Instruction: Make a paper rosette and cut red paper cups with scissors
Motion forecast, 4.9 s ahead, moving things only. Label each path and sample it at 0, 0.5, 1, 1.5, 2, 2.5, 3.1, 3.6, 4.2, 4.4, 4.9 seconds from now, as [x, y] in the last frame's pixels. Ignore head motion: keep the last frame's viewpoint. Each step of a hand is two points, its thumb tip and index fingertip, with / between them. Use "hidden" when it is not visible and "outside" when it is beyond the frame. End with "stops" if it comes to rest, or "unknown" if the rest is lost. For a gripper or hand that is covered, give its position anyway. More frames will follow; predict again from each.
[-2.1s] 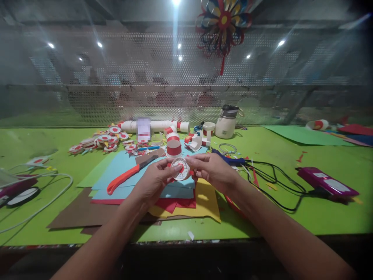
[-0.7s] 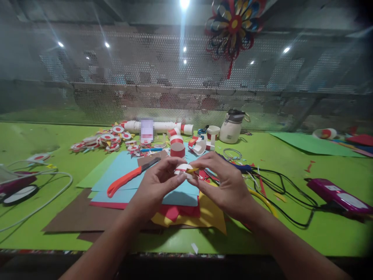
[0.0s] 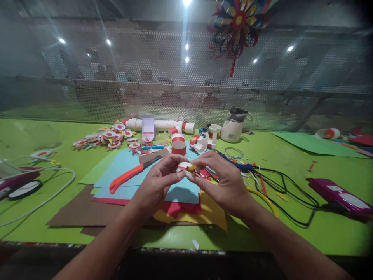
red and white paper cup craft with yellow strip: [185, 167] [185, 167] [187, 172] [191, 176] [193, 179] [192, 179] [187, 177] [187, 173] stops
left hand: [187, 172]/[188, 162] [187, 170]/[188, 162] [187, 169]/[187, 163] [192, 177]/[190, 170] [192, 178]/[190, 172] [190, 178]/[187, 172] [184, 172]/[184, 166] [184, 179]/[186, 164] [188, 178]/[188, 170] stops
right hand: [191, 176]/[190, 169] [192, 174]/[192, 171] [196, 170]/[193, 165] [202, 166]/[201, 172] [202, 168]/[202, 175] [206, 162]/[205, 169] [193, 176]/[192, 179] [191, 184]/[197, 185] [191, 185]/[200, 189] [194, 187]/[195, 184] [200, 181]/[194, 184]

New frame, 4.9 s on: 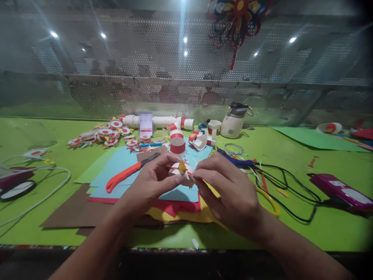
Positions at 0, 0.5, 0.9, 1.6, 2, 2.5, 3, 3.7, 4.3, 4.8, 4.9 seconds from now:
red and white paper cup craft with yellow strip: [182, 172] [182, 171] [181, 172] [181, 172] [184, 175] [184, 176] [183, 177] [186, 185] [187, 191] [187, 179] [187, 178]
left hand: [186, 179]/[185, 168] [187, 177]/[183, 167] [187, 176]/[182, 168] [189, 179]/[187, 168] [194, 182]/[193, 172] [194, 182]/[193, 174] [195, 182]/[190, 174] [198, 187]/[198, 183] [193, 180]/[199, 185] [190, 179]/[195, 178] [189, 180]/[194, 177]
right hand: [198, 181]/[192, 184] [198, 185]/[190, 186] [196, 185]/[190, 186] [200, 173]/[198, 169] [198, 170]/[200, 178] [196, 170]/[197, 177] [197, 172]/[199, 181] [193, 173]/[195, 181] [192, 173]/[196, 182] [192, 181]/[190, 172] [194, 181]/[192, 175]

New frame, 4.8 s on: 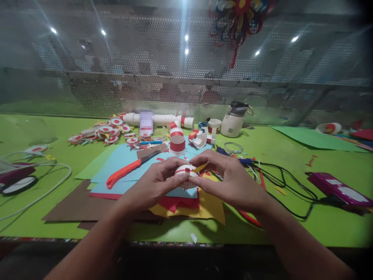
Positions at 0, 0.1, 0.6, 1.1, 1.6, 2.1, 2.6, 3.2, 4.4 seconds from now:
left hand: [189, 174]/[194, 174] [188, 176]/[194, 172] [186, 179]/[195, 170] [189, 176]/[195, 170] [188, 172]/[192, 163] [192, 176]/[196, 164] [190, 174]/[192, 162] [187, 170]/[189, 160] [187, 176]/[191, 154]
right hand: [191, 177]/[189, 168] [193, 177]/[191, 171] [197, 179]/[194, 173] [198, 176]/[195, 172] [194, 171]/[191, 169] [197, 167]/[199, 173] [195, 167]/[193, 170] [202, 162]/[189, 158] [193, 173]/[187, 163]

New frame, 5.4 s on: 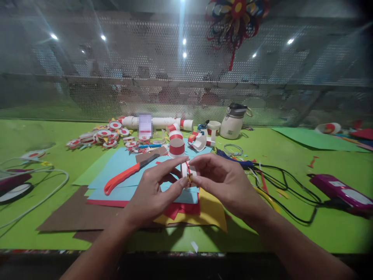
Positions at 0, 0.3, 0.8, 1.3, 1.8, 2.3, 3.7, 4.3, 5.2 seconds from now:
red and white paper cup craft with yellow strip: [185, 173] [186, 173] [183, 174] [185, 174] [185, 175] [184, 176] [182, 167] [182, 166] [183, 175]
left hand: [187, 179]/[188, 159] [187, 179]/[189, 159] [187, 179]/[191, 160] [190, 180]/[194, 162] [190, 181]/[194, 161] [190, 180]/[195, 167] [182, 165]/[178, 156] [163, 153]/[159, 144] [174, 178]/[181, 169]
right hand: [193, 178]/[189, 167] [194, 177]/[191, 167] [193, 171]/[194, 175] [194, 170]/[197, 177] [194, 170]/[196, 177] [194, 173]/[193, 179] [189, 178]/[184, 175] [188, 168]/[186, 169] [192, 185]/[189, 182]

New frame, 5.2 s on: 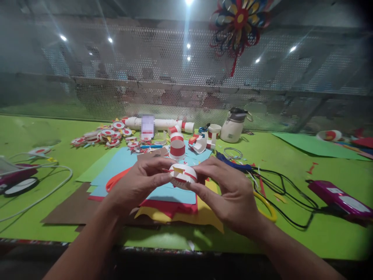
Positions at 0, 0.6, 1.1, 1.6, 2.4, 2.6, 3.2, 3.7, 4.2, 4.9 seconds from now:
red and white paper cup craft with yellow strip: [182, 174] [180, 175] [179, 172] [180, 173] [180, 172] [182, 174] [189, 162] [189, 162] [189, 163] [187, 172]
left hand: [174, 177]/[181, 169] [180, 181]/[185, 169] [180, 177]/[183, 168] [181, 176]/[186, 165] [182, 173]/[186, 167] [184, 171]/[188, 165] [183, 162]/[189, 155] [180, 167]/[187, 159] [181, 167]/[188, 159] [180, 166]/[188, 162]
right hand: [191, 184]/[188, 181] [188, 185]/[184, 177] [185, 182]/[183, 170] [186, 182]/[184, 176] [185, 177]/[183, 174] [187, 175]/[185, 175] [200, 160]/[196, 158] [198, 171]/[195, 160] [197, 170]/[194, 160] [203, 150]/[197, 165]

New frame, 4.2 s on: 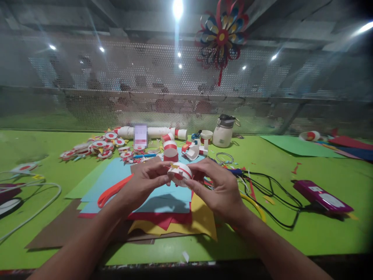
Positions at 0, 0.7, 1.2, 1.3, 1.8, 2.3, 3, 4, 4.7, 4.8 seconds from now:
red and white paper cup craft with yellow strip: [180, 173] [179, 182] [179, 184] [178, 182] [174, 188] [179, 179] [179, 177] [179, 177] [166, 164] [163, 162]
cut paper cup base with red tabs: hidden hidden hidden hidden [183, 189] [186, 179] [184, 178] [186, 177] [186, 171] [187, 171]
left hand: [172, 177]/[179, 169] [172, 176]/[180, 172] [172, 179]/[181, 173] [171, 178]/[180, 171] [167, 177]/[175, 172] [166, 176]/[172, 157] [178, 187]/[179, 165] [176, 186]/[178, 164] [162, 167]/[166, 154] [159, 163]/[164, 153]
right hand: [187, 181]/[184, 172] [193, 161]/[188, 174] [194, 164]/[188, 176] [192, 168]/[187, 178] [186, 191]/[187, 193] [188, 183]/[191, 187] [186, 180]/[190, 185] [189, 177]/[191, 183] [190, 170]/[193, 175] [187, 172]/[191, 177]

